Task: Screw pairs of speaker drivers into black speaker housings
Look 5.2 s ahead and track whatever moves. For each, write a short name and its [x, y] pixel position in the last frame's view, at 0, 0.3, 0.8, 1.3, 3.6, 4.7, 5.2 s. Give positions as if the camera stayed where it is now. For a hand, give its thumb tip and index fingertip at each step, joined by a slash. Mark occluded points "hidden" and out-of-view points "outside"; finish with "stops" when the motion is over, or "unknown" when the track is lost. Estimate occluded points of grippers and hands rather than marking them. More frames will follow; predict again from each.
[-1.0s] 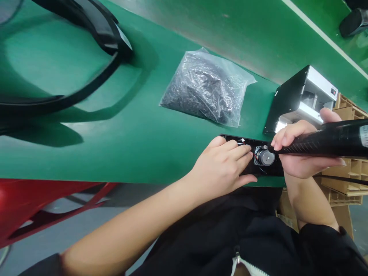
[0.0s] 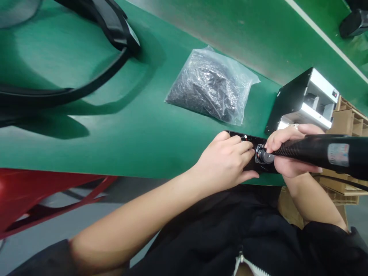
black electric screwdriver: [325, 151] [327, 145] [349, 135] outside [342, 191] [338, 179] [326, 188]
left hand: [257, 175]/[250, 154] [257, 174]/[251, 154] [255, 173]/[251, 155] [254, 170]/[250, 153] [258, 166]/[259, 165] [257, 170]/[257, 165] [250, 176]/[252, 155]
right hand: [323, 177]/[291, 126] [321, 171]/[294, 130] [348, 160]/[330, 118] outside outside outside outside/[358, 169]

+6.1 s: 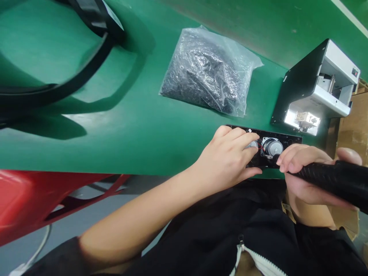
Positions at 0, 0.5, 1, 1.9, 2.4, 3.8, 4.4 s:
black electric screwdriver: [332, 179] [337, 218] [361, 184] outside outside [359, 99] [362, 104]
left hand: [257, 169]/[252, 154] [250, 156]/[253, 154] [246, 151]/[248, 149] [245, 147]/[250, 140] [242, 150]/[247, 141] [244, 150]/[245, 144] [244, 149]/[245, 146]
right hand: [361, 220]/[350, 160] [315, 220]/[316, 190] outside outside unknown

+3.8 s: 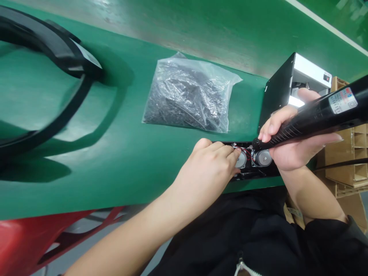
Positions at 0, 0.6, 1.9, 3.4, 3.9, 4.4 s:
black electric screwdriver: [319, 117] [324, 120] [304, 136] hidden outside hidden
left hand: [235, 164]/[236, 158] [235, 162]/[235, 160] [235, 163]/[235, 159] [233, 161]/[237, 149] stops
right hand: [360, 140]/[296, 99] [361, 144]/[302, 104] [317, 162]/[282, 117] unknown

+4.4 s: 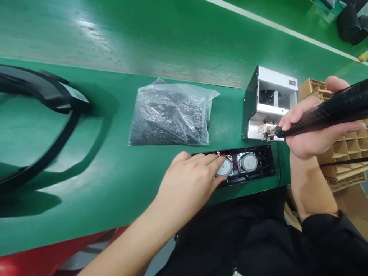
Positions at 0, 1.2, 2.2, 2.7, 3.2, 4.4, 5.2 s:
black electric screwdriver: hidden [329, 107] [331, 169] [310, 209] [294, 203] hidden [311, 189]
left hand: [219, 170]/[223, 159] [219, 170]/[224, 158] [259, 179]/[255, 174] [242, 207]/[241, 211] [220, 184]/[222, 175] [220, 171]/[221, 171] [218, 178]/[214, 164]

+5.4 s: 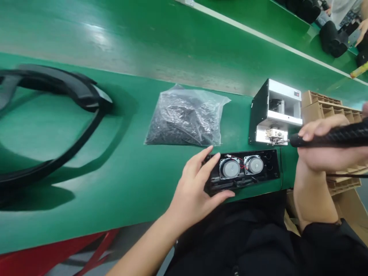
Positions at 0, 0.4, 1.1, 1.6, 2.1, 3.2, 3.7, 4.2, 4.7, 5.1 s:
black electric screwdriver: [336, 136] [334, 121] [331, 121] [329, 116] [307, 141] [272, 142] [273, 139] [276, 142] [277, 142] [282, 141]
black speaker housing with two drivers: [243, 169] [259, 167] [261, 166] [261, 167] [260, 166] [257, 168] stops
left hand: [229, 183]/[219, 155] [248, 183]/[244, 165] [249, 184]/[244, 158] [249, 184]/[244, 154] [249, 188]/[234, 146] [252, 191]/[236, 147] stops
right hand: outside/[366, 107] outside/[336, 102] outside/[331, 104] [367, 122]/[323, 96] outside/[317, 109] [301, 156]/[267, 120] [302, 161]/[266, 120] [304, 147]/[269, 121] [307, 163]/[270, 122] [316, 161]/[268, 123]

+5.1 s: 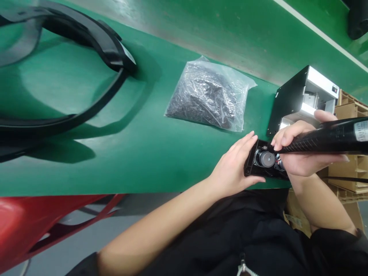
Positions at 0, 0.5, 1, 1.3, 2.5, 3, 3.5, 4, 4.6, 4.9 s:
black electric screwdriver: [329, 138] [333, 138] [349, 177] [350, 177] [324, 141] [324, 142] [330, 141] [324, 144] outside outside
left hand: [265, 183]/[258, 136] [264, 184]/[258, 136] [261, 165]/[263, 159] [264, 166]/[263, 167] [265, 186]/[259, 134] [265, 186]/[259, 134] [266, 184]/[259, 134] [264, 183]/[257, 134] [259, 178]/[254, 132] [259, 178]/[254, 132]
right hand: outside/[318, 114] outside/[323, 113] outside outside outside/[321, 114] outside/[320, 114] [343, 171]/[303, 126] [315, 173]/[283, 127] outside outside

